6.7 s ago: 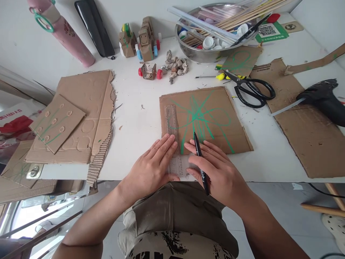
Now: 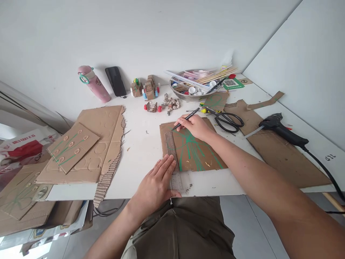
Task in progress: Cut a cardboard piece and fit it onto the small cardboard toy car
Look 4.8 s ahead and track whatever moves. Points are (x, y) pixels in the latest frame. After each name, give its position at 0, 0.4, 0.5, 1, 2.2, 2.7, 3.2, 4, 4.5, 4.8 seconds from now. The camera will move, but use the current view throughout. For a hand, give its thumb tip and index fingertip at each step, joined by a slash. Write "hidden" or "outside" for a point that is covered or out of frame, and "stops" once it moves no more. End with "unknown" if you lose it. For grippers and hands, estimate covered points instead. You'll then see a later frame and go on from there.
cardboard sheet with green starburst drawing: (193, 145) (193, 145) (193, 145) (193, 145) (145, 91) (154, 87) (144, 93) (159, 97) (160, 97) (158, 94)
black marker pen: (185, 119) (216, 106) (211, 110) (197, 121) (190, 128) stops
clear plastic ruler: (171, 158) (137, 149) (126, 150) (128, 152) stops
black scissors: (226, 119) (226, 119) (226, 119) (226, 119) (219, 116) (219, 111) (208, 123) (190, 143) stops
left hand: (180, 193)/(177, 159) (134, 169)/(146, 155) (125, 168)/(139, 152) (154, 159)/(152, 144) (136, 118)/(130, 119) (153, 122)/(149, 119) (149, 120)/(148, 119) (163, 129)/(159, 130) stops
right hand: (172, 115)/(175, 125) (196, 99)/(196, 108) (193, 106)/(194, 111) (187, 120)/(184, 119) (211, 116)/(209, 115) (202, 113)/(214, 116) unknown

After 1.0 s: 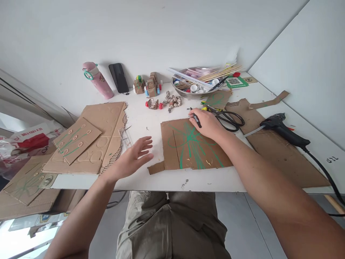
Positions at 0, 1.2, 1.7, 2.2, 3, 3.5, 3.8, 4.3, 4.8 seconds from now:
cardboard sheet with green starburst drawing: (195, 144) (146, 87) (155, 84) (145, 90) (160, 94) (161, 94) (159, 91) (160, 89) (161, 89)
black marker pen: (196, 119) (188, 125) stops
black scissors: (227, 118) (220, 114) (217, 109) (205, 120) (186, 139) stops
left hand: (152, 154)/(152, 140) (136, 113)/(130, 115) (152, 118)/(149, 115) (148, 115)/(148, 115) (161, 125)/(158, 126) stops
right hand: (188, 118)/(185, 117) (212, 114)/(210, 113) (201, 110)/(214, 114) unknown

